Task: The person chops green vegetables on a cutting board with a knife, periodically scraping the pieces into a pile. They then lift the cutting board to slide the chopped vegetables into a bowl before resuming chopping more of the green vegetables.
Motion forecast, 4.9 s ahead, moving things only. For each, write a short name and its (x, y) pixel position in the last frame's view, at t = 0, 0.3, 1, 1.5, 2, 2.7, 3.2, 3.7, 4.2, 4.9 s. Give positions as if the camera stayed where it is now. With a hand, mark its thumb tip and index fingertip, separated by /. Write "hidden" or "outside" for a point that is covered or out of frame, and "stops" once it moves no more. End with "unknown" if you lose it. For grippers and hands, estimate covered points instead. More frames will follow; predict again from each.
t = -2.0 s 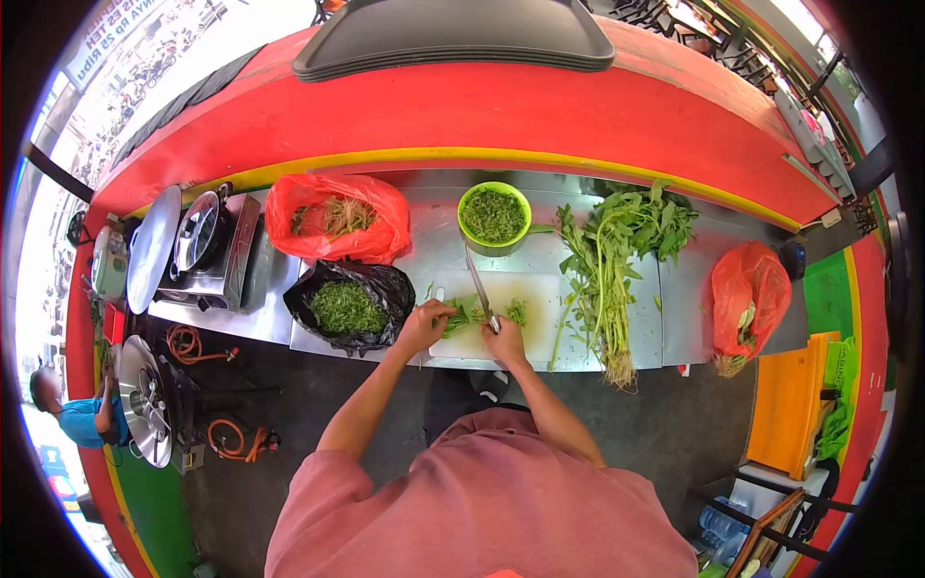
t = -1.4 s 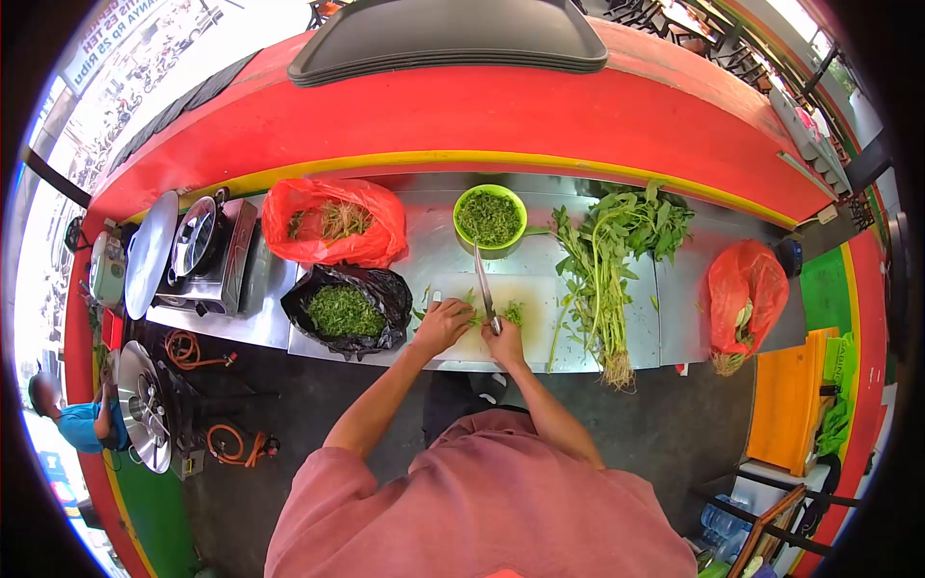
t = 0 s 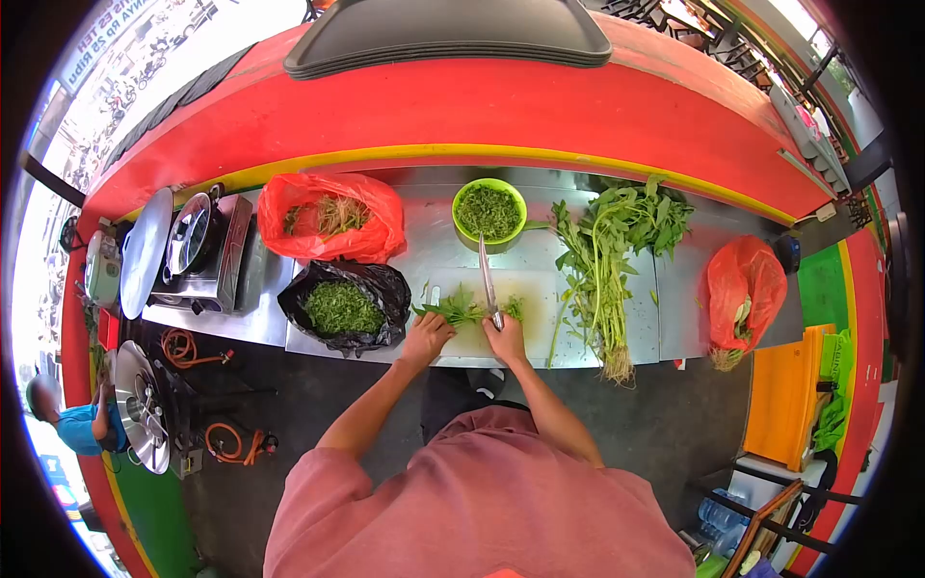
left hand: (451, 332)/(452, 329) (456, 334)/(455, 331) (470, 319)/(471, 312) (466, 318)/(470, 314) (469, 315)/(474, 302) (466, 322)/(476, 311) stops

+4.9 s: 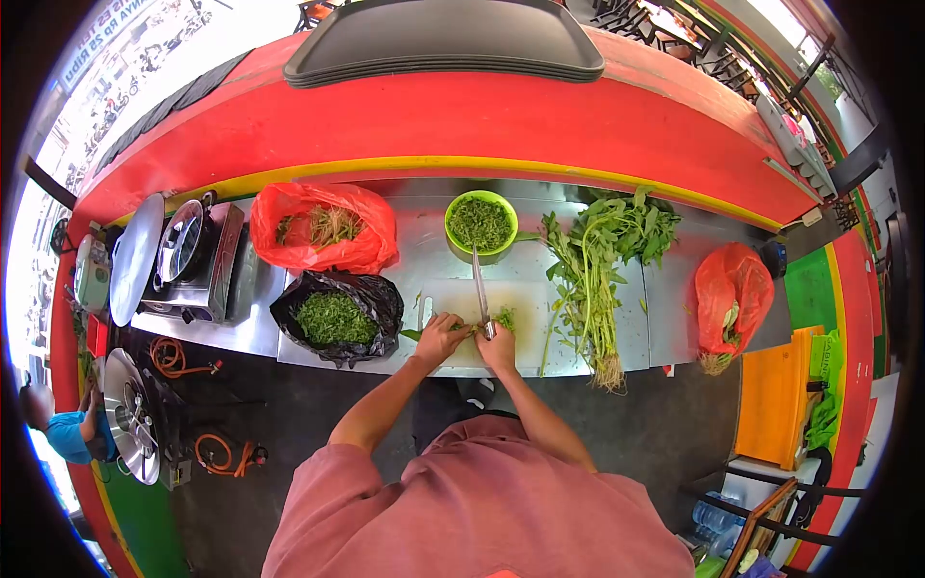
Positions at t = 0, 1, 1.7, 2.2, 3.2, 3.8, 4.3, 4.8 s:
kitchen knife: (481, 292) (481, 292) (481, 293) (484, 295) (491, 357) (485, 359) (484, 339) (481, 329)
right hand: (476, 327)/(482, 320) (475, 326)/(481, 320) (474, 324)/(481, 321) (477, 325)/(483, 325) (496, 389)/(500, 377) (491, 391)/(494, 380) (492, 372)/(495, 363) (492, 357)/(495, 349)

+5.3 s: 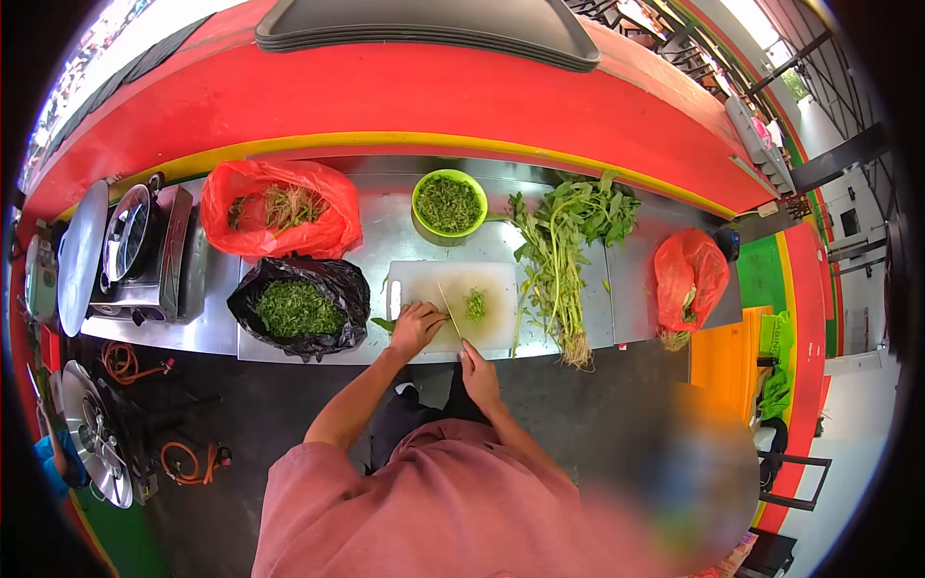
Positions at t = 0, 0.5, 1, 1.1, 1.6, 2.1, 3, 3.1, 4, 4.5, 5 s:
kitchen knife: (452, 318) (453, 321) (448, 307) (449, 310) (443, 301) (443, 304) (446, 313) (446, 315) (440, 309) stops
right hand: (462, 350)/(464, 338) (466, 349)/(467, 337) (463, 334)/(462, 327) (461, 340)/(461, 334) (457, 329)/(457, 320) (455, 336)/(457, 324) (455, 339)/(456, 328) (453, 342)/(455, 329) (450, 328)/(450, 317) stops

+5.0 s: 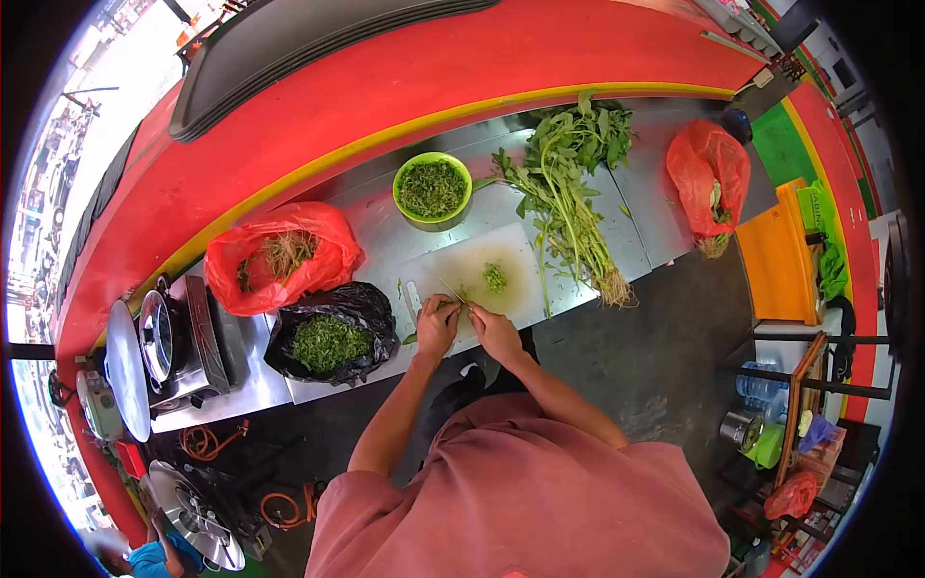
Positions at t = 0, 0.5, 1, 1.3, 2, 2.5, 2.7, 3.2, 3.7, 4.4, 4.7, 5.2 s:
right hand: (471, 313)/(469, 299) (473, 316)/(470, 303) (475, 320)/(472, 307) (474, 315)/(472, 302) (486, 319)/(485, 309) (485, 325)/(486, 316) (481, 322)/(480, 310) (479, 318)/(479, 310) (478, 315)/(477, 307) (479, 319)/(478, 313) (477, 321)/(475, 310) (476, 323)/(473, 305)

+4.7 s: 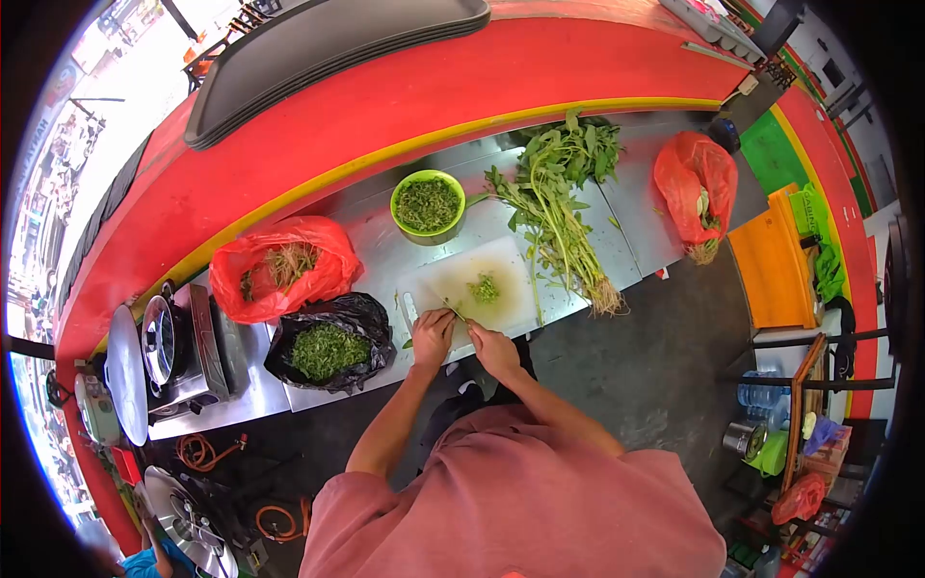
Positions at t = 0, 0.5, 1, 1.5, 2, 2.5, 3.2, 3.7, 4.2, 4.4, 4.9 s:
kitchen knife: (449, 306) (447, 307) (449, 308) (464, 284) (484, 284) (480, 281) (472, 296) (482, 284) (481, 292) (484, 287) (473, 293)
right hand: (470, 329)/(469, 319) (470, 332)/(467, 315) (471, 331)/(470, 321) (483, 310)/(483, 302) (496, 313)/(493, 302) (488, 308)/(490, 294) (480, 329)/(481, 315) (487, 317)/(487, 304) (489, 322)/(482, 323) (489, 317)/(483, 313) (485, 325)/(485, 314)

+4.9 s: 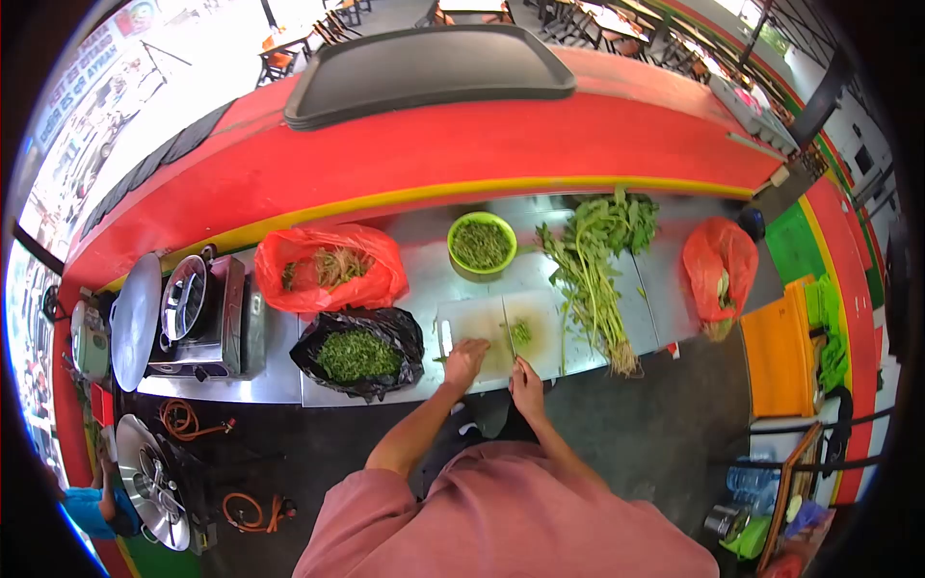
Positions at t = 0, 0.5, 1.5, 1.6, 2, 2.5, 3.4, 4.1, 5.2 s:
kitchen knife: (509, 332) (516, 328) (489, 337) (491, 339) (486, 338) (486, 340) (482, 336) (490, 339) (481, 335)
right hand: (514, 363)/(515, 354) (521, 357)/(523, 344) (506, 362)/(504, 353) (507, 362)/(506, 358) (500, 357)/(497, 343) (500, 365)/(497, 351) (502, 362)/(500, 348) (506, 365)/(505, 359) (497, 361)/(495, 347)

